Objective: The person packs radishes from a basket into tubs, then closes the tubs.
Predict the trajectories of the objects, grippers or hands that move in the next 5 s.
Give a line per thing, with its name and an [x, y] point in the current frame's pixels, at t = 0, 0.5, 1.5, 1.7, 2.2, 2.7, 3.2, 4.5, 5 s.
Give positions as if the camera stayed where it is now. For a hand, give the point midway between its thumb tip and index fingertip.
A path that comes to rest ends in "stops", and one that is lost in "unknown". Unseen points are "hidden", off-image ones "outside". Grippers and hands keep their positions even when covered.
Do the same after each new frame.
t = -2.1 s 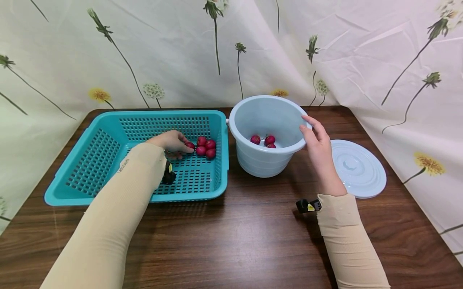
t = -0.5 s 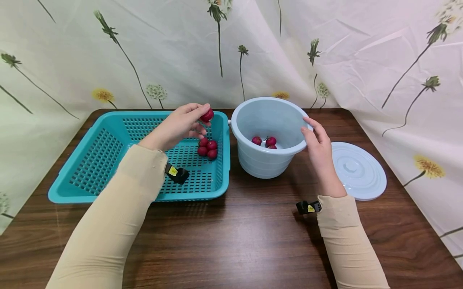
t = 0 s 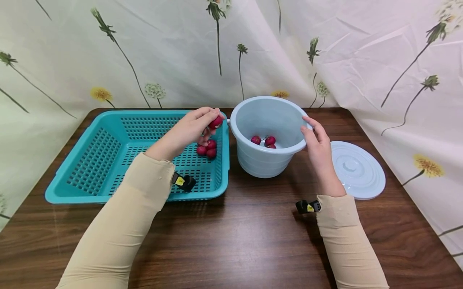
red radish: [216, 121] [213, 116] [215, 115] [223, 114] [242, 116] [252, 125] [256, 126] hidden hidden
left hand: [212, 116] [207, 110] [211, 115] [217, 114] [238, 116] [247, 125] [252, 126] [246, 119] [223, 115]

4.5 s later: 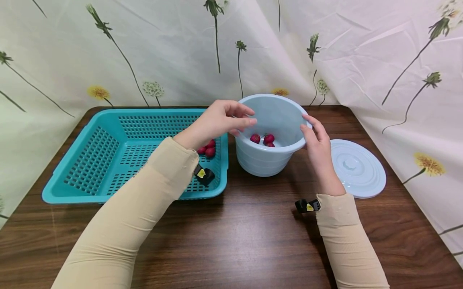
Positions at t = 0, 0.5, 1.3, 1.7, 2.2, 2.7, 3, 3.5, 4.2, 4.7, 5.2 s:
left hand: [245, 118] [221, 113] [195, 128] [193, 135] [189, 139] [192, 142] [191, 139] [192, 141] [188, 144] [194, 140] [197, 135]

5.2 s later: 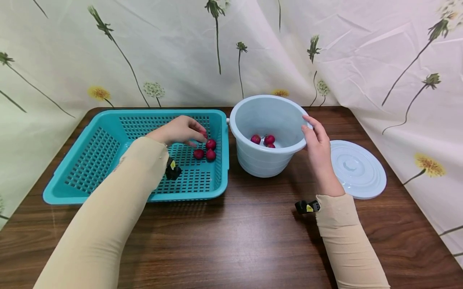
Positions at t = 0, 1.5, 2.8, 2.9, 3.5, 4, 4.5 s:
red radish: [203, 135] [219, 129] [238, 121] [241, 121] [267, 124] stops
left hand: [197, 136] [215, 130] [235, 122] [238, 121] [263, 123] [264, 125] [262, 127]

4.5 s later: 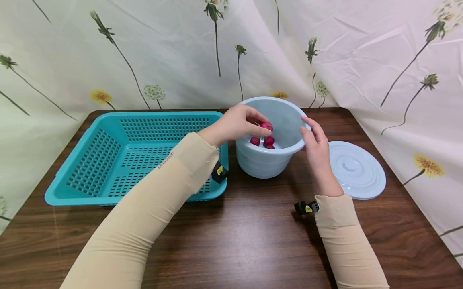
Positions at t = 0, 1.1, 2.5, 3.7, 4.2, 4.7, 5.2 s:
left hand: [261, 129] [259, 128] [219, 117] [193, 154] [192, 156] [192, 154] [196, 150]

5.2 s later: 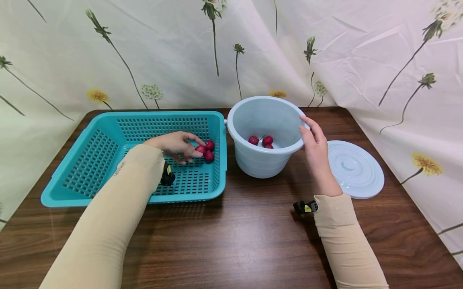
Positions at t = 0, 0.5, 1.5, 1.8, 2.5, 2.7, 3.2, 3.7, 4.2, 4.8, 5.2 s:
red radish: [200, 151] [206, 146] [213, 133] [221, 131] [241, 131] [248, 132] [260, 136] [266, 136] [266, 135] hidden hidden
left hand: [194, 150] [199, 145] [207, 133] [215, 131] [235, 133] [241, 133] [253, 137] [261, 136] [260, 134] [258, 129] [257, 127]

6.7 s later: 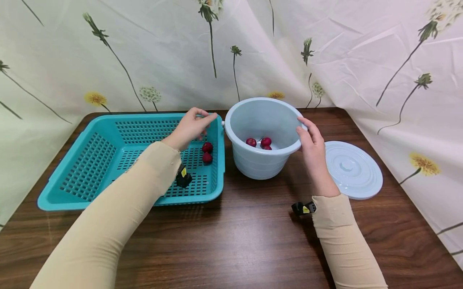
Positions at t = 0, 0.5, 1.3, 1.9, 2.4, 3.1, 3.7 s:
red radish: [207, 148] [207, 148] [208, 148] [207, 147] [209, 135] [212, 112] [229, 112]
left hand: [204, 116] [199, 135] [198, 147] [197, 147] [201, 135] [207, 111] [224, 111]

